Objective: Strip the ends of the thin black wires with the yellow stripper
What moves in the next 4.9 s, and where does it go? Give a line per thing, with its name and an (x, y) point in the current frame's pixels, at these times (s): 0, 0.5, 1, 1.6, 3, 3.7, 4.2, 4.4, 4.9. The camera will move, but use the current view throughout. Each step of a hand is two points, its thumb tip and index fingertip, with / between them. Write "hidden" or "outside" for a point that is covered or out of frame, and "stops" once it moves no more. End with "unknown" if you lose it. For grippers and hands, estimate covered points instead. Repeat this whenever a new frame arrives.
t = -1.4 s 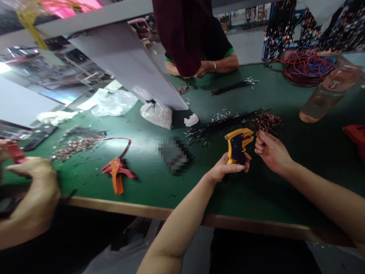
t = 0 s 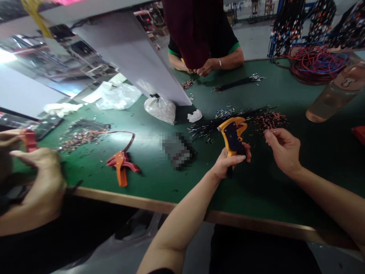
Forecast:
yellow and navy wire stripper: (232, 135) (231, 135) (232, 135) (237, 136) (237, 141) (240, 142) stops
thin black wire: (268, 132) (266, 138) (265, 137) (271, 128) (275, 155) (256, 159) (255, 157) (256, 157) (257, 154)
left hand: (245, 158)/(248, 148) (245, 158)/(249, 145) (245, 157)/(247, 144) (248, 157)/(250, 144) (248, 169)/(254, 153) (253, 167)/(253, 159) (253, 163)/(248, 164) (253, 160)/(246, 165) (253, 165)/(250, 162)
right hand: (264, 132)/(264, 138) (260, 138)/(260, 146) (259, 137)/(260, 146) (265, 128)/(267, 136) (263, 154)/(261, 158) (255, 158)/(249, 160) (252, 157)/(249, 157) (253, 156)/(250, 156) (252, 154)/(253, 153)

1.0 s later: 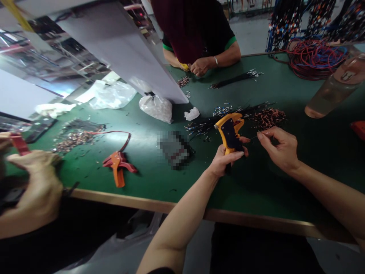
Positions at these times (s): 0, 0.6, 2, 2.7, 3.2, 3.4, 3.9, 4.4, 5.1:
yellow and navy wire stripper: (229, 132) (235, 134) (234, 138) (238, 140) stops
thin black wire: (263, 134) (270, 124) (274, 153) (255, 157) (254, 154) stops
left hand: (243, 155)/(246, 142) (246, 155)/(249, 141) (247, 167)/(252, 150) (251, 165)/(252, 157) (251, 161)/(246, 162) (251, 158)/(245, 163) (252, 163)/(249, 160) (251, 163)/(250, 158) (252, 158)/(244, 163)
right hand: (258, 135)/(259, 143) (264, 125)/(266, 133) (261, 151)/(259, 156) (253, 156)/(247, 158) (251, 154)/(247, 154) (251, 153)/(249, 153) (250, 152)/(251, 150) stops

